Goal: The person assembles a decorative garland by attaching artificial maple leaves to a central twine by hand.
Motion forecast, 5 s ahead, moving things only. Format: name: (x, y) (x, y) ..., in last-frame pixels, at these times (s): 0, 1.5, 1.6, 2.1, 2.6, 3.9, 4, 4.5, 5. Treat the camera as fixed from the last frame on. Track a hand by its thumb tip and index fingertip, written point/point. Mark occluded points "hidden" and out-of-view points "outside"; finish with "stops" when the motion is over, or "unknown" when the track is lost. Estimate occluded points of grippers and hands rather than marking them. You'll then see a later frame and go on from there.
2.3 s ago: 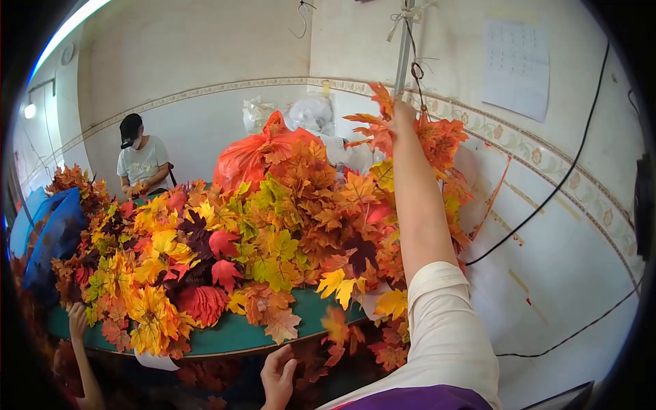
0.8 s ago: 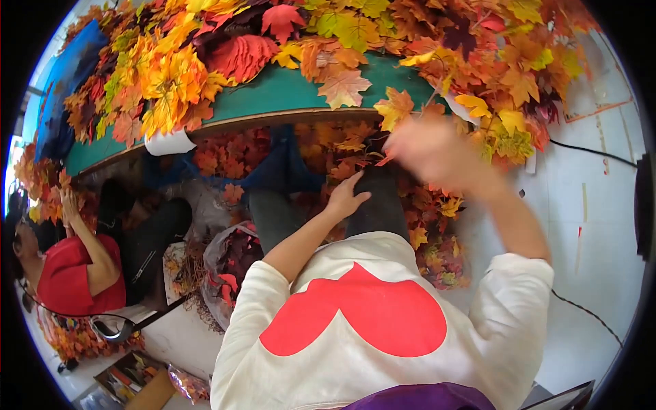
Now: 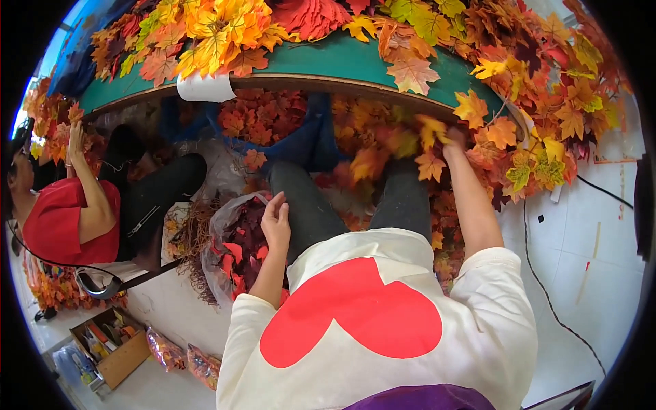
finished maple leaf garland: (451, 143) (473, 209) (469, 204) (467, 183) stops
brown branched twine: hidden hidden hidden hidden hidden (326, 193) (325, 196) (300, 191) (305, 182)
left hand: (285, 204)/(281, 194) (279, 218)/(277, 213) (273, 224)/(271, 218) (258, 165)/(255, 157) (255, 154)/(253, 143) (258, 184)/(264, 182) (260, 193)/(266, 190) (207, 174)/(221, 168) (240, 165)/(257, 157)
right hand: (447, 120)/(442, 121) (453, 272)/(444, 261) (446, 258)/(437, 251) (393, 184)/(398, 177) (382, 173)/(384, 171) (379, 130)/(383, 134) (375, 130)/(381, 133) (339, 165)/(333, 132) (301, 205)/(298, 177)

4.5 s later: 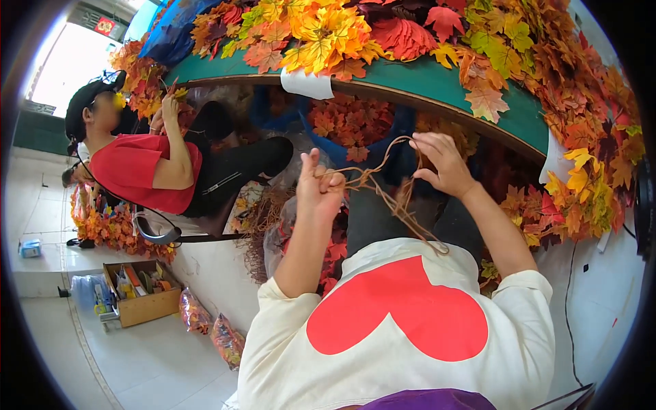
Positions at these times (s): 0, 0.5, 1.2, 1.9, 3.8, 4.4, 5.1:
brown branched twine: (379, 187) (387, 178) (353, 186) (351, 195) (379, 105) (405, 191) (426, 217)
left hand: (301, 154)/(315, 152) (332, 153)/(348, 150) (196, 173)/(201, 172) (271, 155)/(278, 159) (342, 119)/(352, 119) (415, 188)/(429, 189) (429, 200)/(447, 203)
right hand: (416, 172)/(416, 142) (379, 196)/(382, 171) (505, 177)/(503, 174) (462, 176)/(472, 178) (447, 150)/(425, 121) (396, 146)/(391, 130) (412, 225)/(413, 227)

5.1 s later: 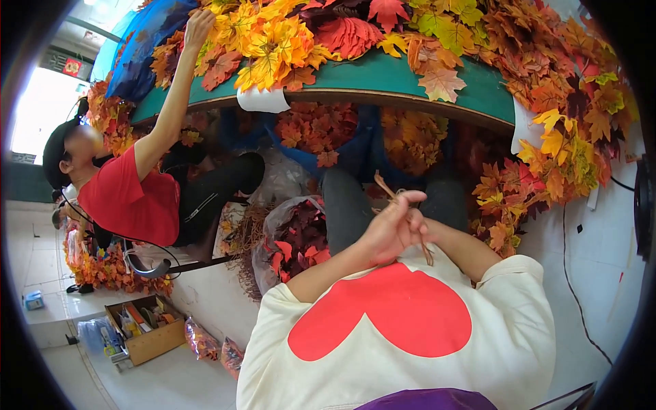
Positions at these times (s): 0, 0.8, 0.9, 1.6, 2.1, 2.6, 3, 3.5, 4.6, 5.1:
brown branched twine: (402, 210) (422, 173) (422, 172) (412, 165) (400, 143) (424, 127) (438, 129) (439, 134) (446, 133) (428, 110)
pink and orange maple leaf sprig: hidden hidden hidden hidden (538, 59) (535, 31) (448, 77) (448, 88) (448, 103) (420, 77)
left hand: (397, 194)/(416, 193) (432, 134)/(434, 125) (434, 132)/(436, 125) (414, 141)/(421, 135) (401, 129)/(410, 117) (425, 86)/(430, 81) (435, 78)/(437, 73) (447, 89)/(446, 84) (441, 120)/(441, 116) (421, 101)/(427, 94)
right hand: (392, 220)/(394, 222) (429, 178)/(419, 162) (428, 177)/(417, 162) (548, 88)/(553, 83) (547, 63)/(548, 65) (555, 32)/(556, 38) (455, 94)/(460, 88) (459, 99)/(466, 94) (452, 96)/(452, 99) (448, 29)/(455, 23)

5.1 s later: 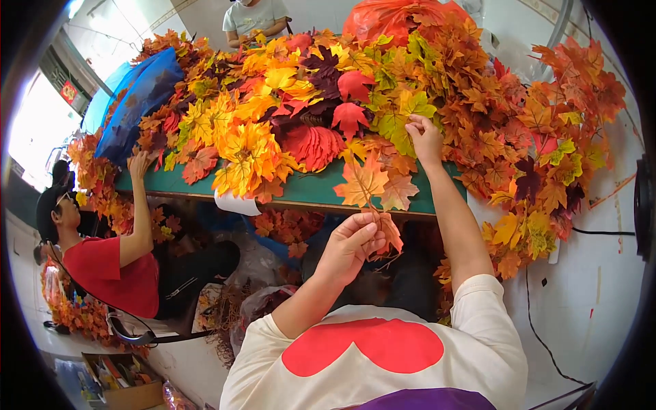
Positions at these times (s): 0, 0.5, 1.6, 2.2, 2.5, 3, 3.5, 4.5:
brown branched twine: (377, 231) (375, 231) (384, 231) (378, 242) (383, 235) (390, 230) (391, 230) (385, 233)
pink and orange maple leaf sprig: (371, 200) (365, 201) (396, 188) (389, 193) (395, 194) (407, 215) (400, 232) (397, 238)
yellow-green maple leaf sprig: (408, 121) (406, 117) (391, 241) (394, 248) (399, 255) (402, 262) (402, 265) (403, 272)
left hand: (371, 224)/(378, 215) (369, 216)/(370, 211) (373, 211)/(373, 209) (369, 217)/(371, 213) (376, 219)/(377, 215) (384, 223)/(385, 217) (385, 229)/(389, 225) (383, 237)/(384, 239)
right hand: (407, 126)/(414, 118) (423, 99)/(425, 93) (388, 227)/(387, 216) (392, 233)/(392, 220) (393, 239)/(395, 229) (399, 240)/(401, 230) (401, 238)/(409, 234) (393, 245)/(398, 241)

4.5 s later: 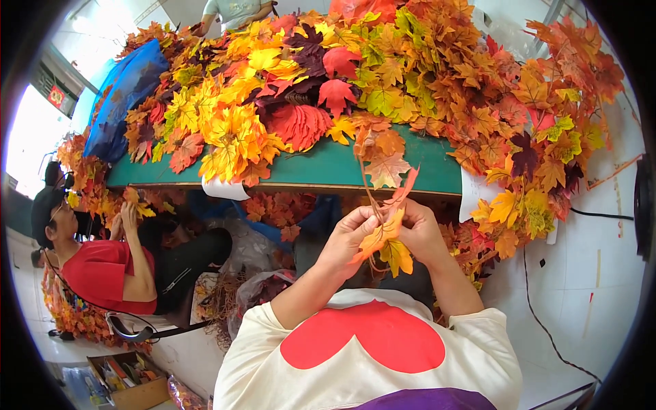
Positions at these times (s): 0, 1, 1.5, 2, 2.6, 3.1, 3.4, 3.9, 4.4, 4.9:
brown branched twine: (376, 212) (365, 217) (364, 242) (373, 190) (380, 198) (385, 203) (378, 199) (374, 196) (373, 196) (381, 203)
pink and orange maple leaf sprig: (388, 217) (386, 190) (383, 214) (352, 154) (356, 159) (363, 169) (354, 172) (397, 159) (391, 160) (399, 167)
yellow-green maple leaf sprig: (396, 253) (382, 235) (376, 244) (383, 187) (375, 214) (390, 210) (389, 205) (384, 188) (375, 191) (369, 189)
orange maple leaf sprig: hidden hidden (471, 112) (418, 151) (401, 181) (409, 192) (417, 201) (398, 242) (393, 248) (394, 250)
left hand: (374, 217)/(376, 219) (359, 226)/(361, 220) (358, 252)/(360, 240) (367, 184)/(368, 174) (380, 197)/(383, 199) (375, 208)/(376, 191) (374, 211)/(371, 190) (371, 209)/(368, 188) (370, 209)/(367, 191) (375, 215)/(372, 196)
right hand: (385, 224)/(391, 220) (390, 188)/(388, 182) (475, 116)/(473, 116) (417, 149)/(419, 138) (388, 205)/(389, 193) (405, 209)/(406, 201) (420, 208)/(423, 202) (397, 226)/(401, 217) (393, 228)/(396, 223) (390, 228)/(392, 222)

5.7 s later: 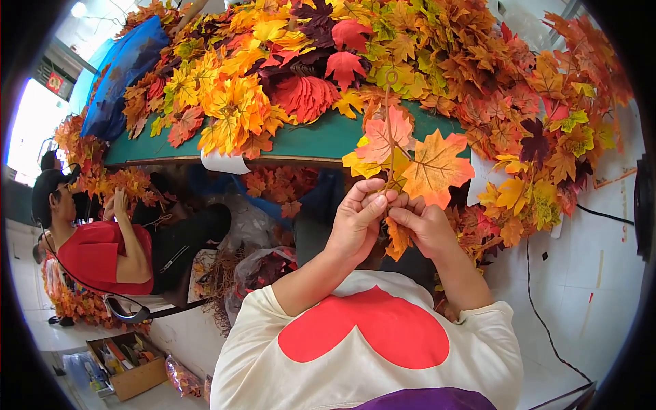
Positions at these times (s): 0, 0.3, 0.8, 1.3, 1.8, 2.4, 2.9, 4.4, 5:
brown branched twine: (390, 184) (395, 194) (399, 190) (397, 209) (364, 252) (369, 235) (369, 235) (377, 214) (377, 212)
pink and orange maple leaf sprig: (415, 156) (424, 166) (412, 149) (429, 138) (417, 144) (401, 151) (286, 209) (314, 230) (320, 240)
yellow-green maple leaf sprig: (375, 162) (379, 168) (395, 174) (403, 169) (333, 174) (335, 142) (278, 176) (308, 200) (322, 208)
orange maple leaf sprig: (398, 236) (400, 239) (419, 216) (432, 201) (365, 176) (335, 154) (338, 136) (349, 145) (357, 153)
coral red maple leaf sprig: hidden hidden hidden hidden hidden (501, 107) (463, 76) (395, 234) (395, 231)
left hand: (381, 199)/(379, 182) (387, 206)/(384, 192) (381, 201)/(384, 189) (387, 220)/(395, 217) (350, 225)/(357, 218) (330, 193)/(342, 179) (346, 179)/(353, 167) (370, 191)/(370, 192) (373, 211)/(376, 194)
right hand: (395, 209)/(392, 198) (396, 212)/(393, 206) (407, 188)/(401, 192) (426, 168)/(420, 175) (367, 167)/(363, 169) (516, 99)/(517, 104) (492, 96)/(487, 88) (386, 204)/(393, 198) (382, 205)/(390, 201)

